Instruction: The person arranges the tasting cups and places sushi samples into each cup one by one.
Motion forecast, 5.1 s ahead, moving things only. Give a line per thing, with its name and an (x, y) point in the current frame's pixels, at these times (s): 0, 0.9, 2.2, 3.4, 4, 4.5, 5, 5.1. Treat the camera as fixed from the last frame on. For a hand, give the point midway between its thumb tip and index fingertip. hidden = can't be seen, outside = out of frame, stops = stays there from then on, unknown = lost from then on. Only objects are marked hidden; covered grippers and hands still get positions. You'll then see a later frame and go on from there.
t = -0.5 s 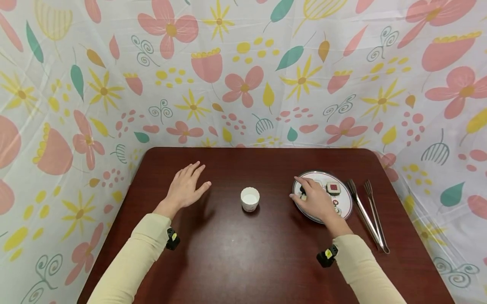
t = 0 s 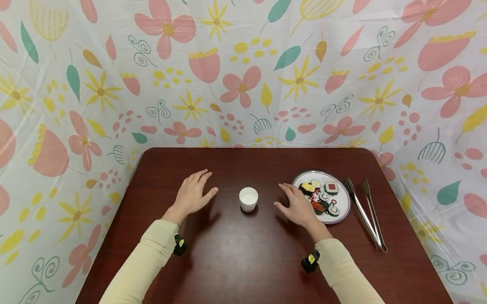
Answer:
left hand: (222, 180) (242, 189) (257, 202) (261, 206) (261, 209) (260, 208) (259, 205) (258, 202)
right hand: (285, 193) (266, 202) (259, 204) (262, 205) unknown

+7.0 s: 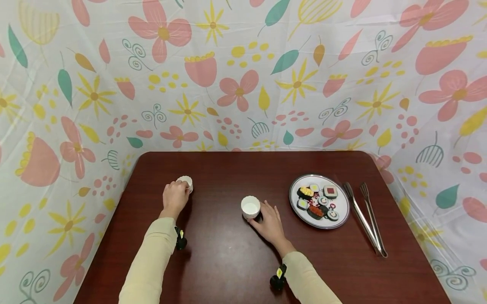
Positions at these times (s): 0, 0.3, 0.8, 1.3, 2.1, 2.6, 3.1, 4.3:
white paper cup: hidden hidden hidden hidden (251, 206) (252, 206) (252, 207) (240, 183)
left hand: (196, 189) (196, 190) (199, 183) (219, 181) (257, 205) (258, 214) (258, 214) (247, 188)

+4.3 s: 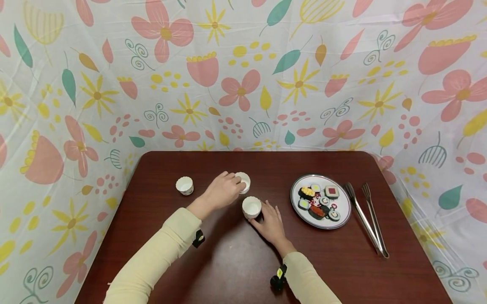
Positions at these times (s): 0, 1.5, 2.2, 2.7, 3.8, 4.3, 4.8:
white paper cup: (241, 182) (211, 185) stops
left hand: (249, 188) (221, 189) (225, 185) (242, 189) (258, 214) (258, 212) (259, 203)

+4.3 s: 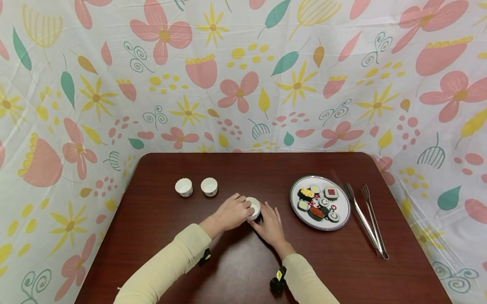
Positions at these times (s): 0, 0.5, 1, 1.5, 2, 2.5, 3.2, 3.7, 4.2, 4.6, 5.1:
white paper cup: (252, 207) (253, 200) (249, 186) (244, 183) (240, 184) stops
left hand: (258, 214) (259, 205) (256, 191) (252, 187) (249, 189) (248, 191) (247, 190) (247, 188) (256, 198) (262, 212) (259, 216)

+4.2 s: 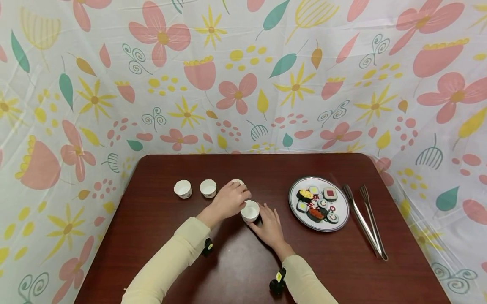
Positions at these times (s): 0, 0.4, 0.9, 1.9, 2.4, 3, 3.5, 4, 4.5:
stack of white paper cups: (250, 211) (252, 212) (252, 212) (253, 212) (254, 213) (254, 214) (260, 218) (265, 219) (266, 219)
white paper cup: hidden (252, 210) (251, 210) (252, 209) (253, 204) (253, 192) (256, 188) (260, 187) (261, 189)
left hand: (255, 199) (261, 213) (257, 218) (258, 215) (258, 211) (259, 198) (263, 193) (268, 191) (269, 193)
right hand: (259, 214) (259, 213) (259, 213) (259, 213) (260, 214) (263, 216) (270, 220) (275, 221) (276, 221)

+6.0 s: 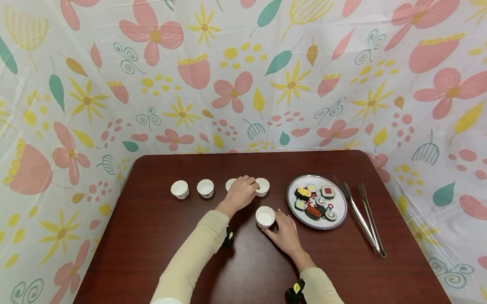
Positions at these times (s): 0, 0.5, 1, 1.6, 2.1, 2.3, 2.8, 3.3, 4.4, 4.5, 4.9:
white paper cup: hidden hidden (266, 216) (265, 215) (266, 212) (260, 207) (233, 199) (199, 202) (172, 218) stops
left hand: (265, 189) (270, 200) (274, 223) (271, 224) (271, 219) (265, 214) (238, 205) (205, 209) (180, 227) stops

